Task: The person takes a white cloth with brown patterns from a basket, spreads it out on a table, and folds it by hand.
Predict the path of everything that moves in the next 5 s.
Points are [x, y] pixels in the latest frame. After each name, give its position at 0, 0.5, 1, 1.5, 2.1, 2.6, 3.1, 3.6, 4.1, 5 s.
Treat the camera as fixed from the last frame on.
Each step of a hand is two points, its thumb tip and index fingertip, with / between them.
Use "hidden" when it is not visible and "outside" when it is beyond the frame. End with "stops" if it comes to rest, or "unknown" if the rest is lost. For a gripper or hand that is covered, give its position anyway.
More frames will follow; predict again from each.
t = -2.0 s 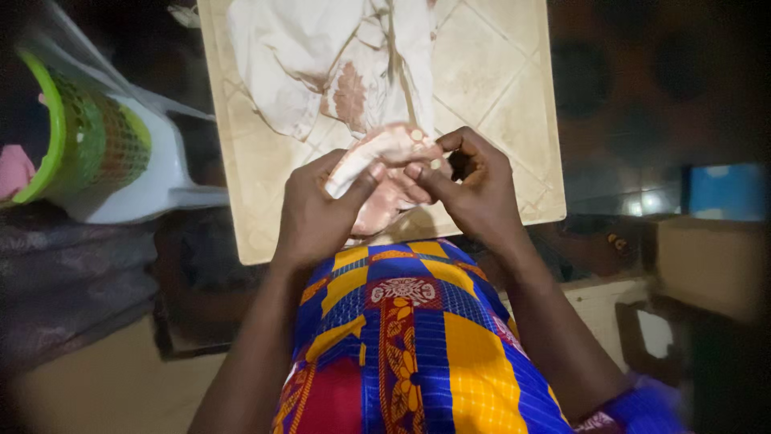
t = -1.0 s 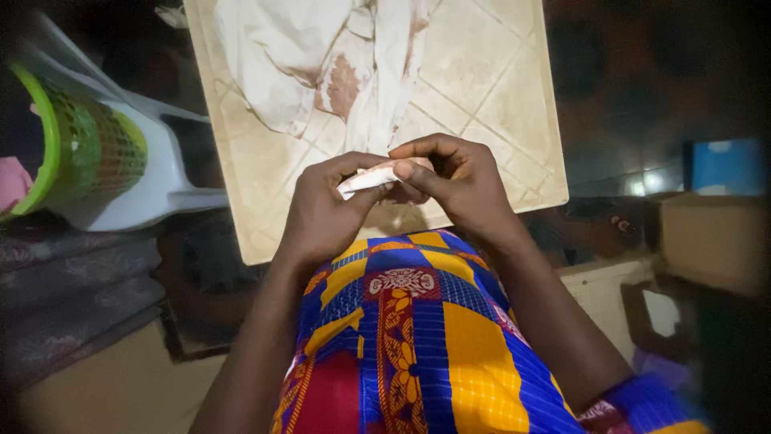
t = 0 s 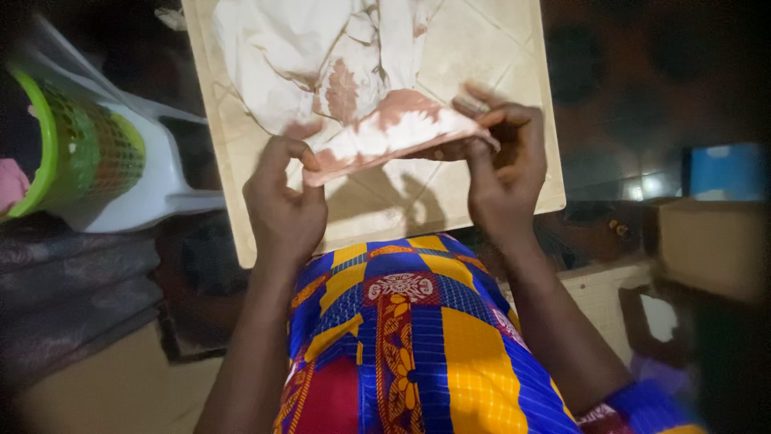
left hand: [318, 157]/[307, 159] [313, 147]/[337, 162] [352, 165]/[340, 133] [351, 168]/[331, 169] [344, 176]/[336, 151] [375, 181]/[370, 159] [375, 176]/[370, 178] [352, 167]/[343, 159] [329, 159]/[307, 156] [344, 167]/[335, 155]
right hand: [470, 139]/[481, 120] [460, 141]/[460, 136] [422, 170]/[437, 115] [421, 166]/[446, 142] [440, 145]/[443, 142] [442, 134]/[448, 127] [448, 134]/[459, 124] [472, 126]/[470, 117] [446, 170]/[449, 113] [458, 156]/[479, 131]

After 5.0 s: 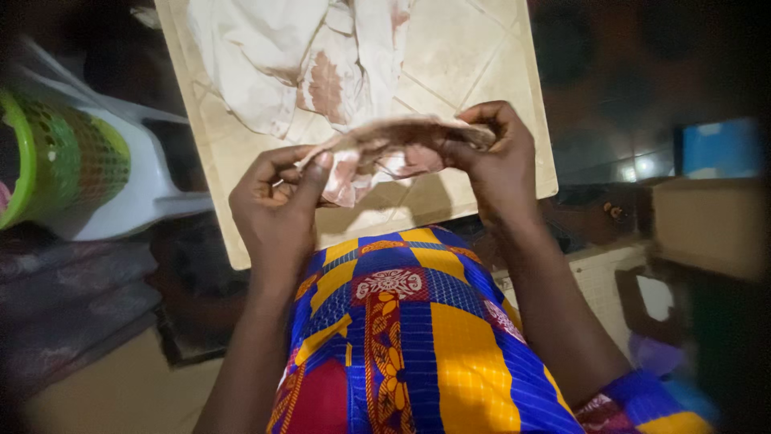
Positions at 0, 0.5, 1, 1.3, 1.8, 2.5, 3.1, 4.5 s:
left hand: [327, 163]/[318, 151] [314, 152]/[304, 148] [308, 173]/[287, 154] [309, 166]/[293, 154] [297, 155]/[303, 157] [306, 150]/[313, 136] [309, 156]/[325, 147] [317, 150]/[320, 144]
right hand: [445, 146]/[465, 120] [419, 161]/[433, 111] [434, 142]/[455, 104] [421, 150]/[441, 122] [437, 132]/[441, 127] [413, 150]/[420, 136] [404, 151]/[411, 118] [390, 160]/[390, 157]

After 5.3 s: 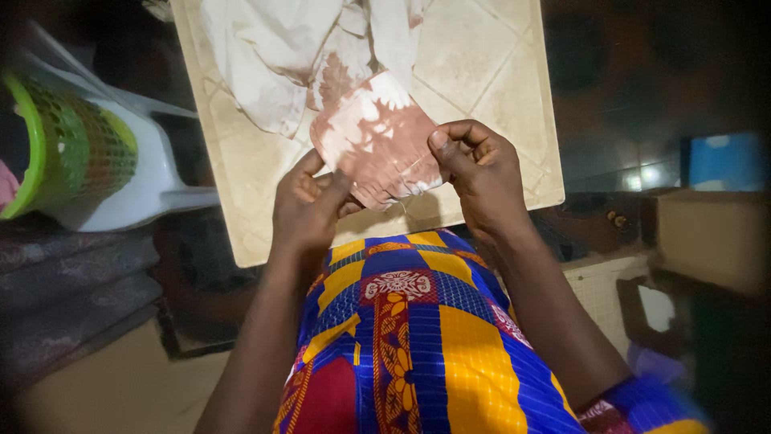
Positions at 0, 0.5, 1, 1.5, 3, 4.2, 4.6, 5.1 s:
white shirt with brown patterns: [342, 84] [343, 83] [343, 84] [344, 85] [346, 67] [351, 75] [352, 78] [356, 79]
left hand: [360, 170]/[360, 145] [341, 156]/[341, 168] [332, 152]/[344, 134] [357, 173]/[359, 139] [317, 209]/[309, 200] [355, 170]/[385, 182] [358, 180]/[375, 192] [359, 185]/[374, 202]
right hand: [434, 138]/[432, 139] [433, 138]/[428, 143] [431, 141]/[427, 148] [423, 146]/[421, 149] [371, 179]/[373, 134] [396, 191]/[400, 186] [408, 194]/[407, 181] [413, 181]/[411, 181]

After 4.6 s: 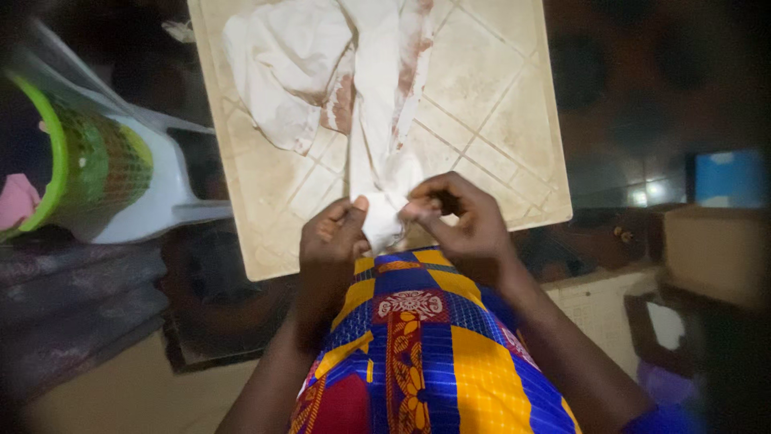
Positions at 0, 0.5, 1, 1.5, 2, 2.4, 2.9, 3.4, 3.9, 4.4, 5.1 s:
white shirt with brown patterns: [359, 96] [363, 97] [360, 99] [375, 100] [375, 80] [371, 74] [383, 99] [370, 98] [368, 106] [371, 103] [374, 112]
left hand: [363, 196]/[380, 207] [365, 201]/[379, 217] [379, 183]/[391, 184] [406, 176]/[414, 163] [402, 181]/[423, 138] [400, 134]/[413, 116] [394, 221]/[383, 197] [459, 228]/[449, 204] [443, 231]/[423, 213] [448, 204]/[443, 196] [440, 198]/[434, 185]
right hand: [413, 211]/[412, 198] [418, 196]/[415, 196] [411, 207]/[412, 201] [454, 136]/[455, 133] [443, 189]/[437, 185] [512, 201]/[516, 192] [522, 179]/[525, 174] [461, 224]/[457, 211] [502, 205]/[506, 199] [478, 199]/[477, 188] [455, 197]/[452, 188]

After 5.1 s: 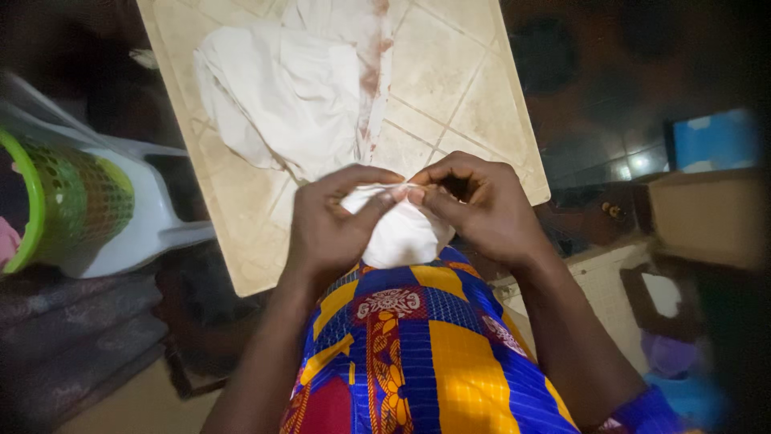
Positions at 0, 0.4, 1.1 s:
left hand: [403, 198]/[398, 185] [388, 183]/[382, 176] [339, 159]/[332, 148]
right hand: [420, 195]/[417, 186] [410, 202]/[411, 193] [433, 195]/[431, 194]

